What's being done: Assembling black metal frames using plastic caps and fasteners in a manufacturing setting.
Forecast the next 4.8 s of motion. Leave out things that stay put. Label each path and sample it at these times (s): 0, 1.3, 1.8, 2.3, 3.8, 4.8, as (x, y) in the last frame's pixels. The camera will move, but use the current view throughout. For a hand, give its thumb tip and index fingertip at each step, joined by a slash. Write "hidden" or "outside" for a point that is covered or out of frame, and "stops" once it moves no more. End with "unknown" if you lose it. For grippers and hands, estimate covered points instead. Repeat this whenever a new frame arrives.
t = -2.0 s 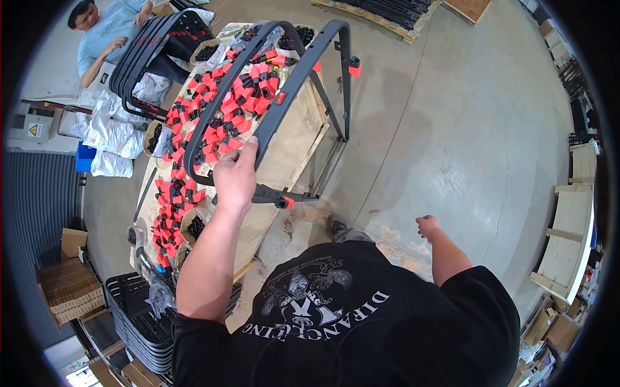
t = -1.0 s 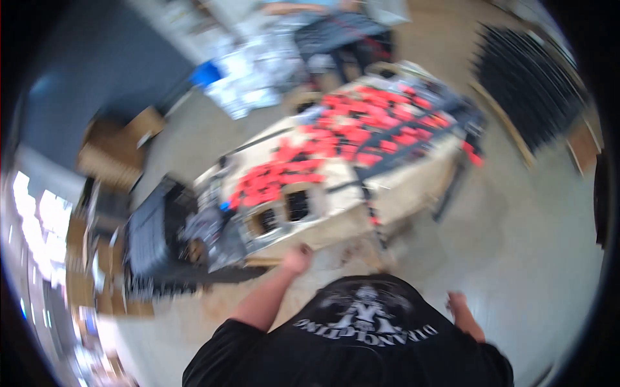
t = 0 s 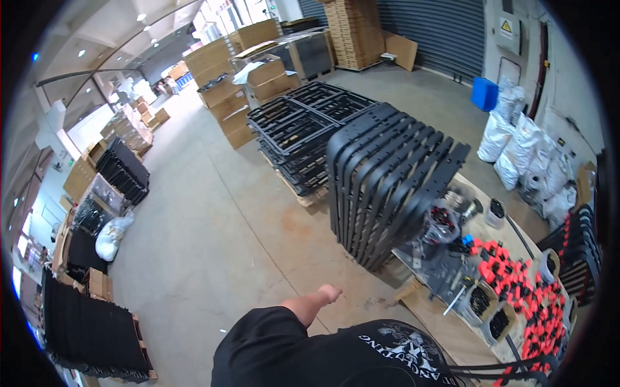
black U-shaped metal frame: hidden (356, 120) (302, 132) (295, 204) (395, 300) (483, 288)
left hand: (340, 291)/(335, 299) (350, 129)/(345, 142) (290, 156)/(285, 168) (309, 256)/(308, 270) (332, 236)/(321, 246) (444, 234)/(434, 242)
right hand: (420, 359)/(420, 359) (401, 323)/(402, 326) (398, 349)/(398, 352) (399, 339)/(403, 339) (451, 340)/(460, 337) (511, 322)/(515, 321)

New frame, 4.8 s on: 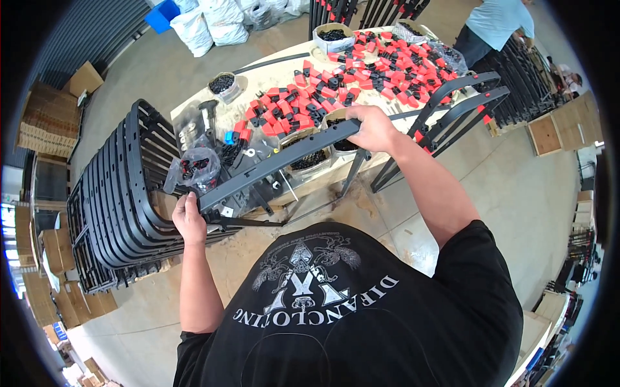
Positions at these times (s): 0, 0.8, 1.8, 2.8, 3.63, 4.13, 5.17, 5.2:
black U-shaped metal frame: (271, 164) (286, 161) stops
handful of black bolts: hidden (339, 126) (349, 121) (423, 202) (384, 197) (365, 183) (413, 192) (412, 190)
left hand: (190, 194)/(195, 208) (198, 253)/(200, 252) (287, 234)/(286, 237) (317, 154)/(311, 153) (314, 150)/(310, 148) (320, 158)/(312, 150) (296, 121)/(287, 117) (297, 123)/(291, 120)
right hand: (347, 133)/(350, 125) (345, 131)/(343, 127) (348, 117)/(342, 120) (420, 190)/(419, 194) (379, 185)/(377, 190) (359, 172)/(357, 179) (408, 183)/(407, 188) (408, 182)/(407, 186)

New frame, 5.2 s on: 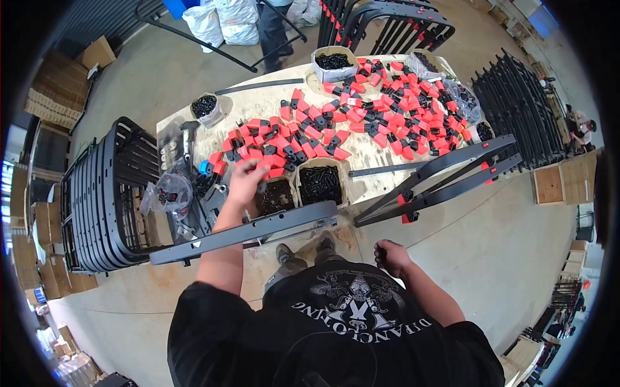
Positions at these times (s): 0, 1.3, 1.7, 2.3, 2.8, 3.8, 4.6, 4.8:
handful of black bolts: (382, 254) (315, 261) (315, 261) (350, 253) (350, 251) (349, 254) (351, 231) (349, 230)
red and black plastic cap: (260, 167) (254, 251) (251, 263) (310, 261) (333, 245) (320, 246) (336, 239) (336, 237)
left hand: (268, 170)/(265, 164) (250, 242)/(245, 231) (251, 249)/(254, 249) (317, 254)/(314, 250) (346, 251)/(337, 244) (329, 247)/(323, 241) (339, 230)/(334, 229) (337, 228)/(335, 226)
right hand: (379, 245)/(377, 249) (315, 251)/(306, 253) (312, 246)/(306, 251) (343, 242)/(337, 245) (342, 241)/(335, 240) (341, 244)/(337, 249) (345, 215)/(345, 224) (342, 212)/(342, 221)

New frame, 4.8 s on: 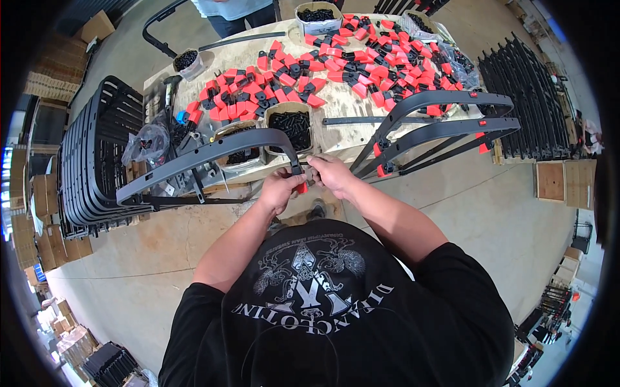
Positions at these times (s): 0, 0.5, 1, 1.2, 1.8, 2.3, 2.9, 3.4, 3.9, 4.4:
handful of black bolts: (316, 177) (313, 182) (311, 187) (307, 183) (308, 196) hidden hidden hidden hidden hidden
red and black plastic cap: (300, 184) (301, 182) (297, 167) stops
left hand: (303, 175)/(302, 174) (300, 178)/(303, 177) (301, 191)/(297, 175) (304, 199)/(302, 184) (295, 191)/(290, 186) (284, 174)/(282, 177) (285, 163)/(289, 174) (288, 172)/(287, 170) (286, 169)/(286, 164) (287, 171)/(282, 162)
right hand: (309, 157)/(308, 168) (299, 157)/(299, 171) (320, 151)/(295, 175) (316, 152)/(289, 175) (299, 179)/(296, 185) (299, 172)/(304, 170) (300, 167)/(306, 163) stops

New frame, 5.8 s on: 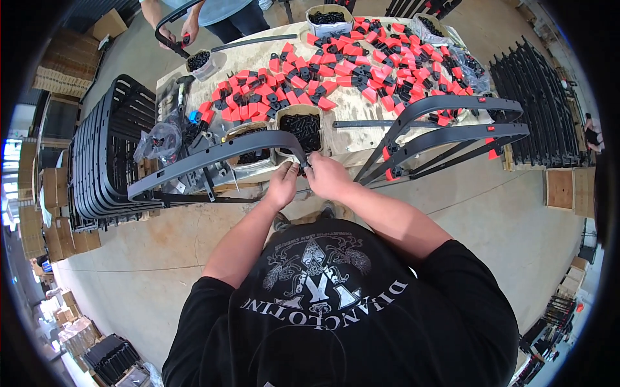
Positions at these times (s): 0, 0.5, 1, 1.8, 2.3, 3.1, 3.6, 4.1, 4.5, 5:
red and black plastic cap: hidden hidden (269, 208) (179, 234) (186, 222) (179, 209) stops
left hand: (294, 164)/(297, 168) (264, 138)/(256, 135) (258, 201)/(262, 195) (184, 241)/(181, 233) (171, 210)/(174, 212) (171, 203)/(172, 204) (171, 199)/(171, 204) (174, 206)/(175, 195) (177, 210)/(173, 192) (177, 203)/(176, 189)
right hand: (308, 170)/(315, 165) (338, 194)/(340, 193) (287, 204)/(289, 207) (184, 217)/(177, 227) (186, 225)/(191, 225) (181, 215)/(185, 206) (182, 217)/(185, 214) stops

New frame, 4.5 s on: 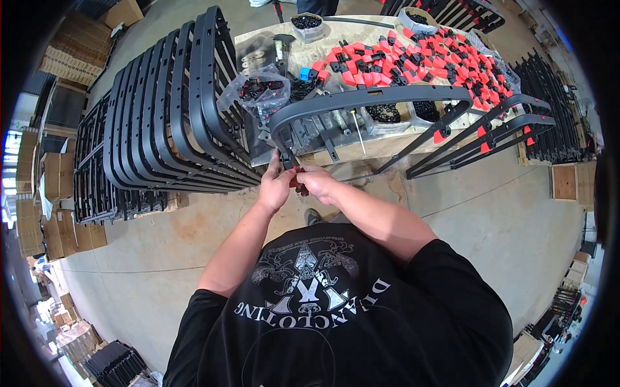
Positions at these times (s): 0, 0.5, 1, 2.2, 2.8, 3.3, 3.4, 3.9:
flat dark metal tool: (329, 145) (329, 145) (329, 145) (329, 145) (329, 145) (324, 150) (321, 156) (271, 188)
left hand: (291, 171)/(277, 151) (283, 165)/(275, 151) (274, 156)/(281, 162) (276, 154)/(283, 160) (269, 156)/(277, 165) (272, 195)/(276, 199) (286, 196)/(289, 197) (281, 203)/(278, 201)
right hand: (294, 178)/(290, 179) (293, 179)/(291, 179) (290, 177)/(292, 183) (283, 178)/(289, 177) (320, 162)/(333, 156) (321, 161)/(319, 168) (316, 182)/(312, 187) (322, 183)/(327, 175)

